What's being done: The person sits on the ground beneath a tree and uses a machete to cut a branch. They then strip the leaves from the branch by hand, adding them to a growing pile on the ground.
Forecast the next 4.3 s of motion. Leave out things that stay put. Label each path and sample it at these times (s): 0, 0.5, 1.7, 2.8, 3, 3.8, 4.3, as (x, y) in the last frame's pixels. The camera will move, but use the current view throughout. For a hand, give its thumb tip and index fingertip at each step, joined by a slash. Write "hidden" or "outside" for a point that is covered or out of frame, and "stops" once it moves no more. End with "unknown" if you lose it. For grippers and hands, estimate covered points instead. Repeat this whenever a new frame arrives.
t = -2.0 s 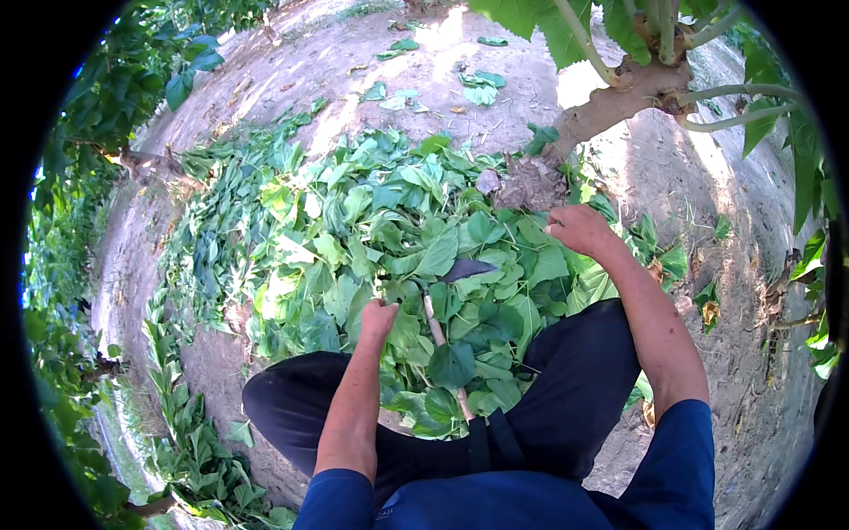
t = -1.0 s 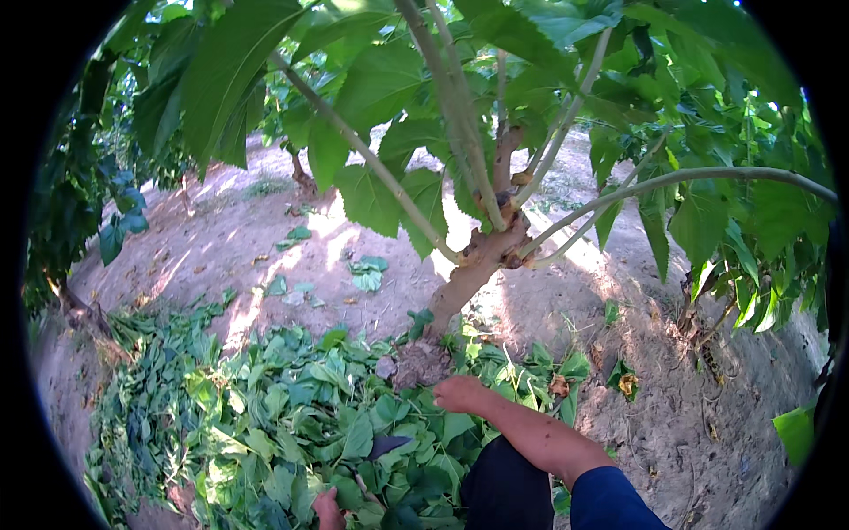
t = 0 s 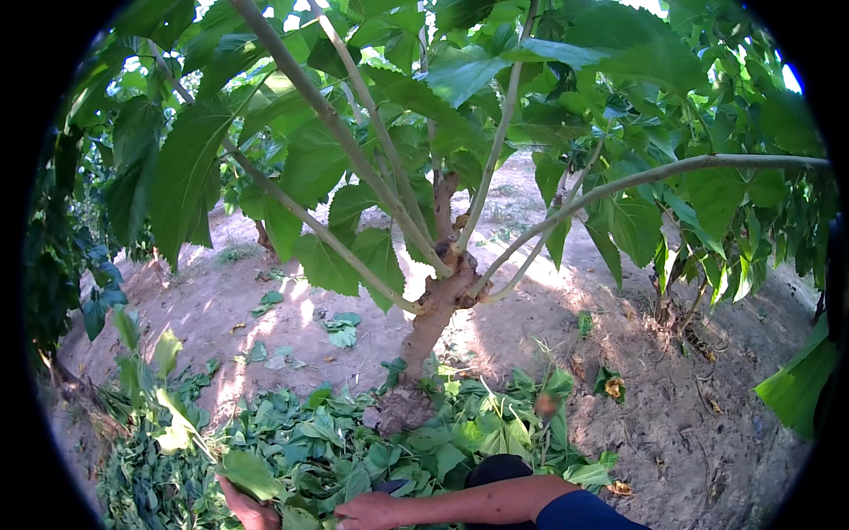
thin leafy green branch: (202, 445) (227, 436) (262, 447) stops
left hand: (217, 470)/(234, 457) (234, 456)/(250, 444) (284, 463)/(284, 450) (280, 459)/(284, 465) (277, 459)/(282, 466) (280, 461)/(284, 466) (290, 464)/(297, 471)
right hand: (343, 524)/(347, 516) outside (333, 494)/(335, 508) (341, 486)/(349, 504) (342, 485)/(350, 503) (353, 484)/(355, 499) (347, 487)/(361, 494)

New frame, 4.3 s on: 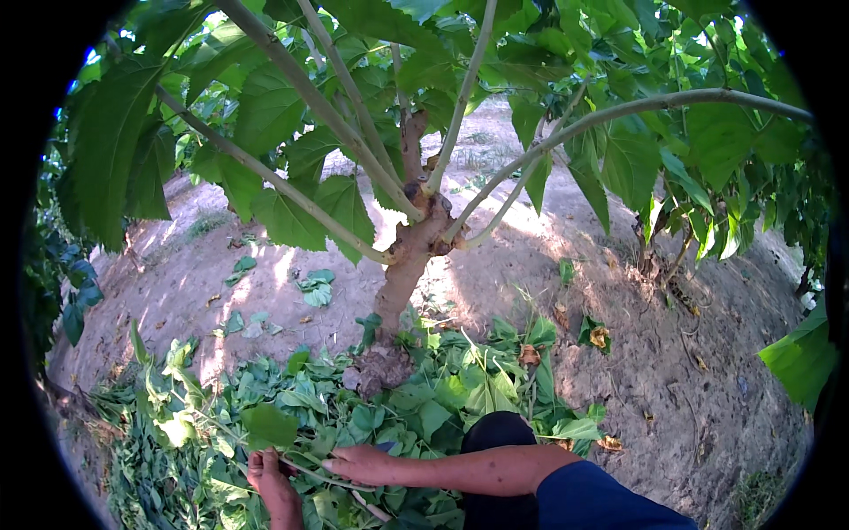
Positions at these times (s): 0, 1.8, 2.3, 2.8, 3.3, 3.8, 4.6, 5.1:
thin leafy green branch: (236, 439) (286, 430) (268, 428) (310, 423) (327, 408) (331, 386) (342, 410) (314, 425)
left hand: (266, 445)/(274, 452) (312, 450)/(319, 449) (287, 444)/(294, 445) (331, 457)/(333, 458) (347, 462)/(346, 465) (346, 457)/(343, 454) (344, 458)/(353, 464) (324, 454)/(332, 464)
right hand: (326, 464)/(343, 469) (336, 478)/(352, 476) (349, 492)/(357, 488) (330, 440)/(332, 419) (329, 440)/(351, 441) (330, 427)/(350, 435) (336, 438)/(352, 441) (347, 465)/(359, 462)

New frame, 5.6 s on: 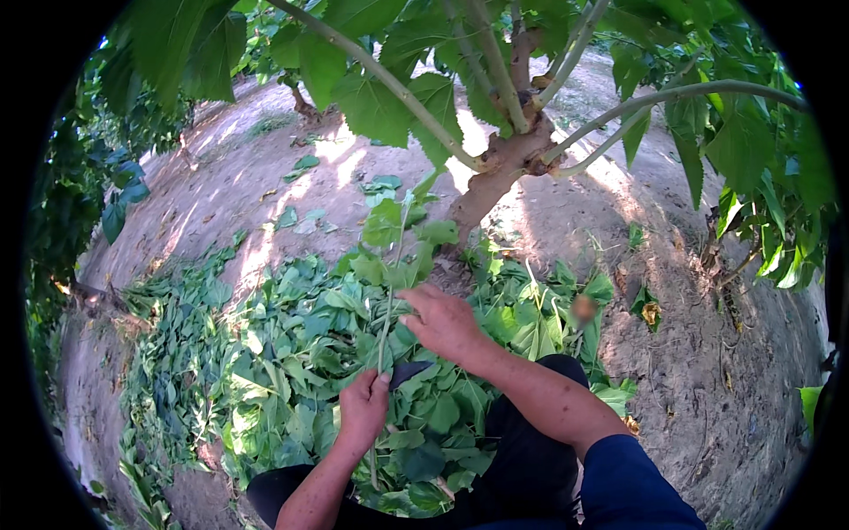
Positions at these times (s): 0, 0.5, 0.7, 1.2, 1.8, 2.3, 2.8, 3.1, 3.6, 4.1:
thin leafy green branch: (385, 334) (398, 320) (396, 316) (372, 327) (413, 320) (381, 329) (391, 336) stops
left hand: (384, 379)/(382, 385) (389, 386)/(390, 387) (388, 385)/(392, 388) (369, 370)/(377, 380) (398, 404)/(402, 407) (383, 393)/(386, 396) (390, 398)/(391, 400) (394, 402)/(394, 398) (402, 404)/(400, 397) (391, 395)/(392, 393)
right hand: (404, 324)/(405, 302) (407, 323)/(418, 320) (400, 326)/(412, 330) (388, 386)/(396, 384) (409, 292)/(408, 304) (370, 361)/(376, 370) (393, 317)/(403, 313) (404, 321)/(410, 312) (410, 310)/(419, 308) (392, 366)/(392, 360)

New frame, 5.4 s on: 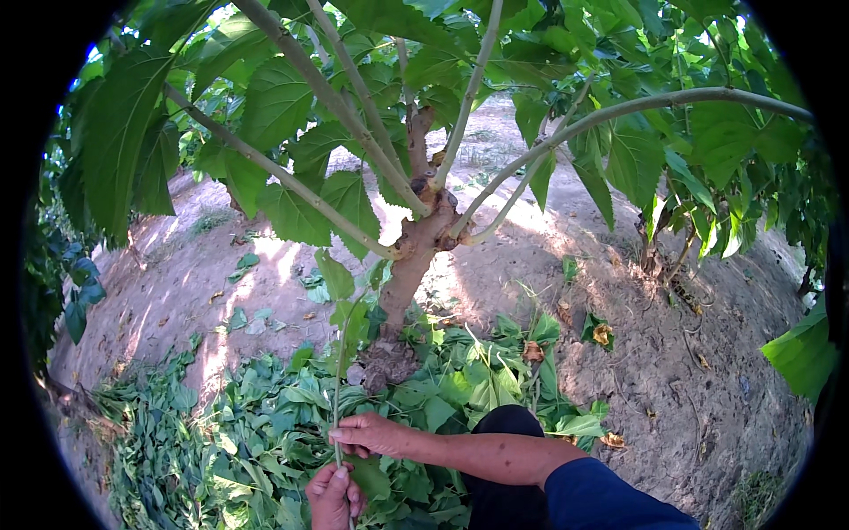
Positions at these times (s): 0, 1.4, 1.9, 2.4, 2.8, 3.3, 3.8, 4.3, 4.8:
thin leafy green branch: (336, 417) (358, 428) (345, 441) (353, 434) (357, 431) (362, 434) (360, 435) (353, 424) (348, 425)
left hand: (340, 468)/(351, 469) (367, 476)/(368, 472) (359, 470)/(360, 467) (367, 479)/(364, 470) (372, 482)/(367, 473) (373, 484)/(367, 475) (373, 484)/(369, 472) (364, 479)/(365, 467) (367, 472)/(363, 463)
right hand: (333, 433)/(335, 445) (352, 392)/(355, 402) (342, 452)/(358, 459) (358, 409)/(360, 402) (361, 403)/(364, 398) (370, 402)/(378, 399) (363, 393)/(368, 402) (362, 369)/(362, 380) (350, 395)/(351, 406)

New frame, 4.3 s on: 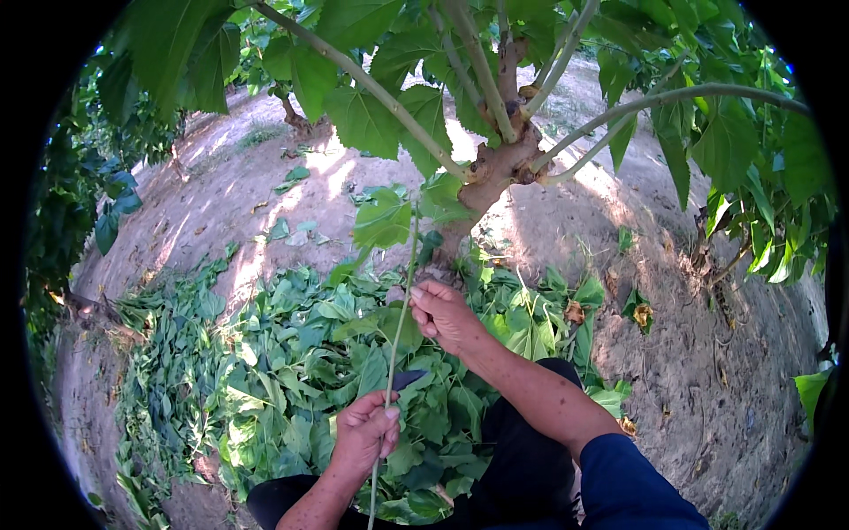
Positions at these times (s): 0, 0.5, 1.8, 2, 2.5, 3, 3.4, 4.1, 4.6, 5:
thin leafy green branch: (395, 347) (388, 348) (385, 358) (383, 354) (406, 354) (378, 383) (387, 366) (396, 352) stops
left hand: (395, 410)/(398, 397) (398, 403)/(395, 392) (391, 397)/(395, 384) (394, 397)/(393, 384) (408, 414)/(409, 403) (387, 395)/(394, 401) (391, 401)/(398, 406) (399, 408)/(405, 411) stops
right hand: (416, 289)/(413, 301) (396, 315)/(394, 327) (384, 338)/(384, 358) (381, 348)/(383, 366) (410, 300)/(412, 316) (376, 363)/(388, 379) (404, 309)/(404, 307) (409, 311)/(413, 294) (412, 311)/(419, 313) (412, 312)/(419, 326)

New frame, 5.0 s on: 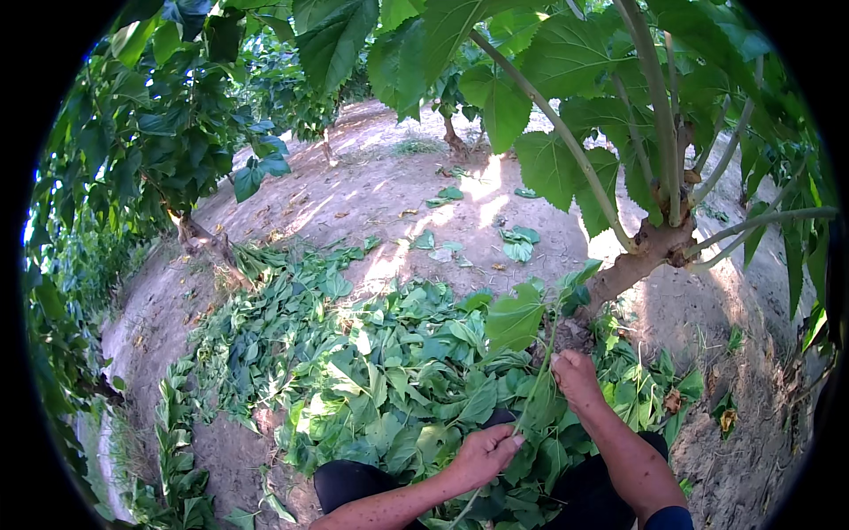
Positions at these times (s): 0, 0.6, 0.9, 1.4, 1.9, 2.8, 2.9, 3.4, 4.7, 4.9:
thin leafy green branch: (535, 390) (531, 395) (532, 390) (518, 390) (517, 393) (531, 380) (531, 380) (530, 386) (524, 397) (524, 397)
left hand: (521, 439)/(520, 449) (521, 439)/(519, 449) (517, 439)/(515, 449) (511, 429)/(510, 438) (507, 424)/(507, 435) (502, 424)/(511, 435) (501, 423)/(511, 435) (509, 429)/(511, 439) stops
right hand: (553, 358)/(553, 372) (554, 353)/(551, 367) (553, 355)/(550, 368) (538, 365)/(540, 378) (527, 376)/(530, 388) (550, 349)/(535, 354) (549, 349)/(534, 355) (543, 357)/(531, 369) stops

